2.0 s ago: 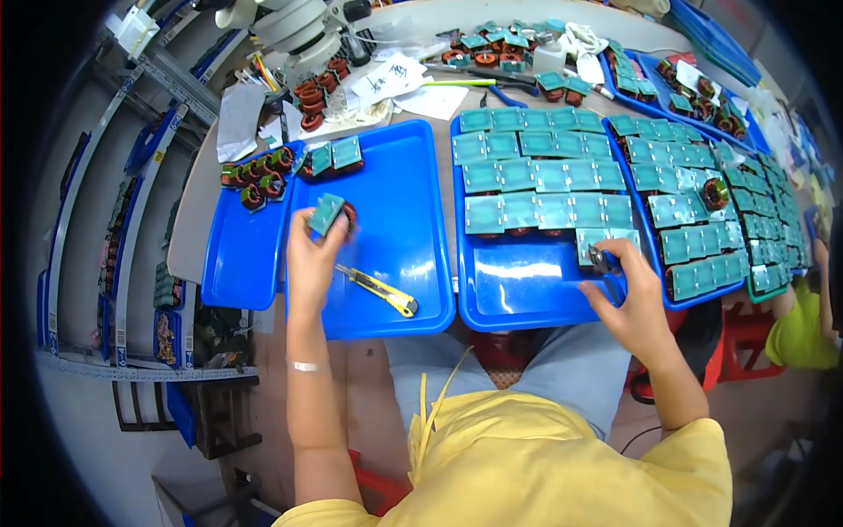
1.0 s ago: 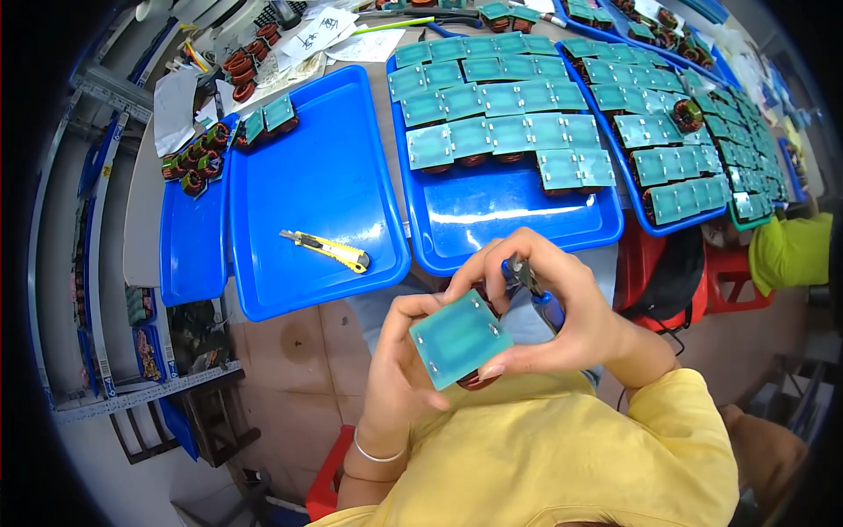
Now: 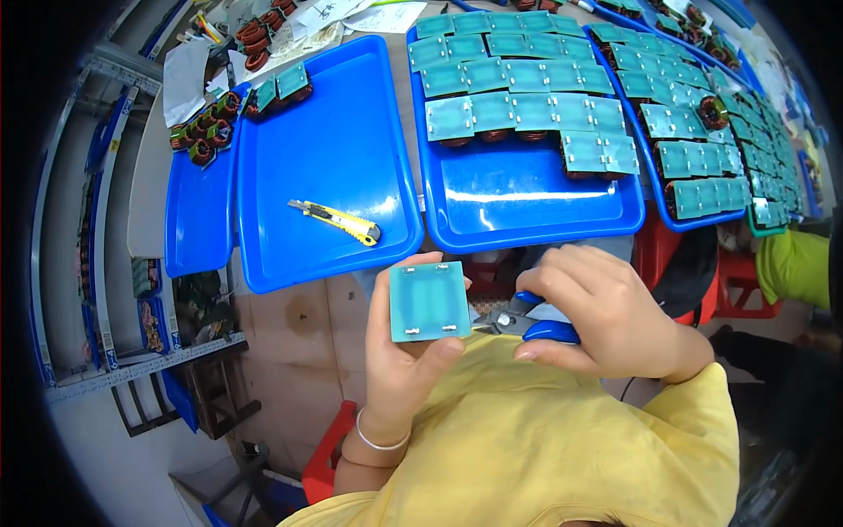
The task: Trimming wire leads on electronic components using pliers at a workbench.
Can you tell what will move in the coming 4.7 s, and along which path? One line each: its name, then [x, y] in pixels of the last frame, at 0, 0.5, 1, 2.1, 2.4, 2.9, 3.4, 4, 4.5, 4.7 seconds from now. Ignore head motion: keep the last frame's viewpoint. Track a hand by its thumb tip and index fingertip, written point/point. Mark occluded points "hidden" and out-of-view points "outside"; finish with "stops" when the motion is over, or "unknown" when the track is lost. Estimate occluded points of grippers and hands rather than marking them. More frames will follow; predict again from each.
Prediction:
blue-handled cutting pliers: [522, 321] [525, 307] [525, 313] [494, 302] [501, 308] [506, 328] [497, 311] [502, 289] [526, 186] [539, 161]
copper coil on green board: [428, 302] [442, 343] [454, 355] [455, 315] [465, 335] [473, 353] [468, 334] [456, 331] [528, 175] [544, 154]
left hand: [470, 345]/[425, 256] [501, 375]/[435, 285] [509, 385]/[455, 303] [461, 320]/[462, 303] [487, 366]/[463, 301] [499, 387]/[475, 315] [490, 357]/[470, 306] [455, 326]/[469, 319] [372, 248]/[366, 201] [301, 121]/[279, 92]
right hand: [517, 357]/[530, 287] [526, 338]/[544, 275] [524, 348]/[549, 276] [488, 314]/[503, 300] [498, 332]/[514, 292] [509, 352]/[522, 306] [497, 335]/[514, 302] [494, 337]/[487, 294] [535, 217]/[531, 165] [551, 186]/[550, 146]

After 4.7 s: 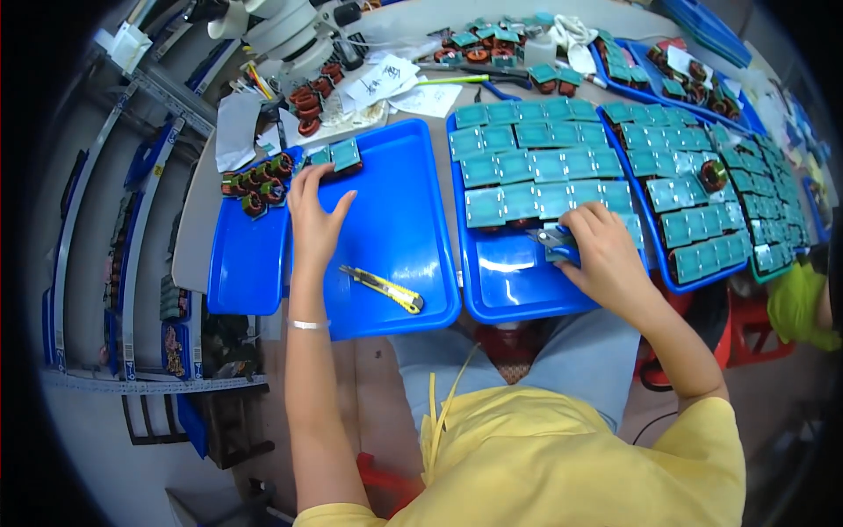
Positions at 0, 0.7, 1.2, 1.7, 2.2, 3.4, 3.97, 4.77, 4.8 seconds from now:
blue-handled cutting pliers: [556, 242] [590, 285] [573, 323] [584, 341] [579, 346] [540, 400] [537, 395] [525, 356] [523, 356]
copper coil on green board: [345, 157] [451, 294] [504, 392] [495, 378] [491, 374] [472, 389] [480, 382] stops
left hand: [352, 196]/[333, 167] [452, 322]/[434, 234] [455, 412]/[504, 355] [482, 453]/[479, 343] [522, 428]/[460, 335] [526, 427]/[463, 343] [524, 410]/[478, 353] [488, 374]/[495, 366] [488, 376]/[496, 366]
right hand: [565, 264]/[564, 230] [557, 308]/[567, 275] [543, 390]/[545, 338] [515, 415]/[545, 331] [509, 405]/[545, 332] [543, 421]/[557, 376] [535, 416]/[547, 377] [520, 371]/[519, 347] [523, 372]/[520, 345]

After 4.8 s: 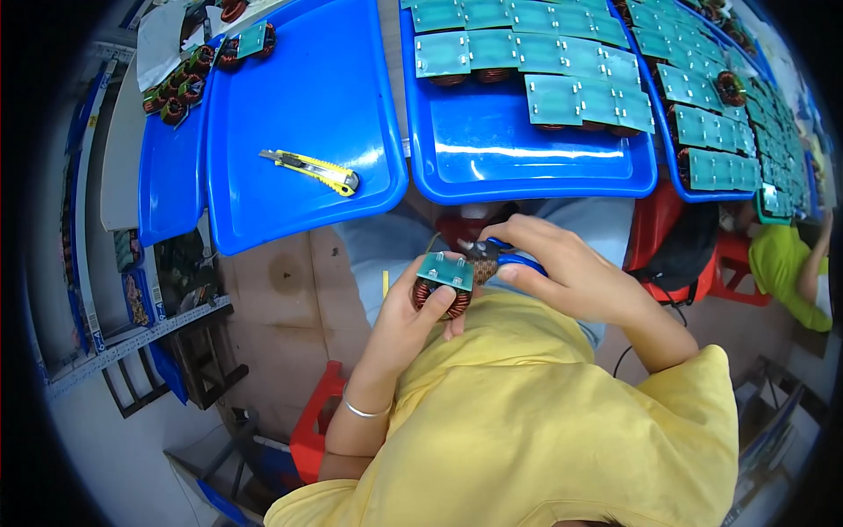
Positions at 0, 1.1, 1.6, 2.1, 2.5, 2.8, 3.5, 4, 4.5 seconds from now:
blue-handled cutting pliers: [497, 254] [507, 335] [484, 270] [501, 272] [506, 286] [497, 275] [478, 264] [486, 285] [485, 285]
copper coil on green board: [444, 281] [446, 314] [448, 279] [443, 295] [448, 317] [444, 304] [444, 285] [450, 311] [451, 312]
left hand: [450, 279]/[460, 264] [493, 357]/[444, 266] [459, 278]/[456, 272] [477, 325]/[449, 264] [490, 357]/[446, 273] [484, 333]/[443, 269] [457, 297]/[448, 257] [481, 350]/[453, 270] [481, 361]/[450, 272]
right hand: [497, 276]/[491, 238] [513, 366]/[517, 301] [483, 281]/[501, 274] [505, 292]/[516, 250] [514, 309]/[522, 260] [501, 298]/[510, 254] [474, 286]/[488, 251] [487, 312]/[500, 262] [489, 308]/[501, 265]

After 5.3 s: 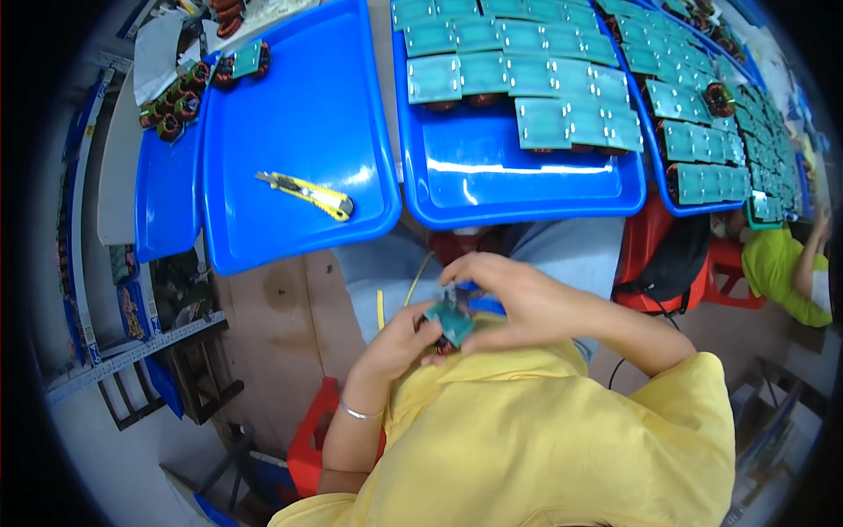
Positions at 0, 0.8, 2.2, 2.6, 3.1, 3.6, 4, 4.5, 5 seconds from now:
blue-handled cutting pliers: [469, 298] [468, 136] [575, 199] [536, 245] [539, 250] [511, 261] [495, 249] [436, 253] [422, 156]
copper coil on green board: [449, 324] [490, 121] stops
copper coil on green board: [249, 61] [250, 62] [399, 273] [400, 273] [399, 324] [378, 344] [372, 332] [392, 219] [421, 132]
left hand: [444, 315]/[459, 313] [271, 68]/[232, 68] [382, 313]/[388, 209] [347, 276]/[413, 218] [339, 304]/[428, 263] [329, 290]/[418, 306] [336, 282]/[417, 295] [263, 131]/[265, 116] [248, 74]/[214, 72]
right hand: [467, 343]/[459, 287] [499, 159]/[485, 114] [512, 288]/[520, 199] [526, 278]/[516, 213] [481, 326]/[483, 253] [460, 355]/[454, 272] [449, 359]/[437, 261] [466, 273]/[423, 215] [468, 170]/[437, 124]

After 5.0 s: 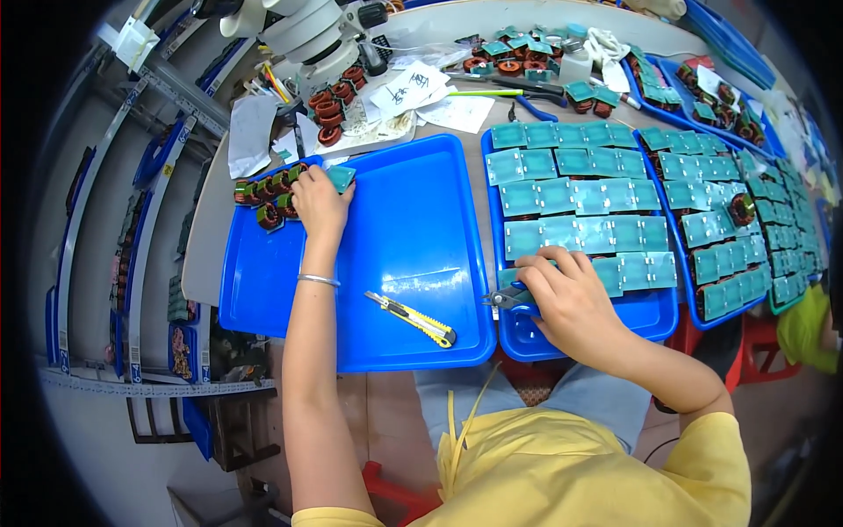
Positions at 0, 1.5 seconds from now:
blue-handled cutting pliers: [514, 298] [609, 366]
copper coil on green board: [516, 282] [559, 314]
copper coil on green board: [337, 179] [527, 430]
left hand: [352, 185]/[321, 175] [512, 462]/[484, 324]
right hand: [545, 308]/[528, 277] [563, 451]/[568, 375]

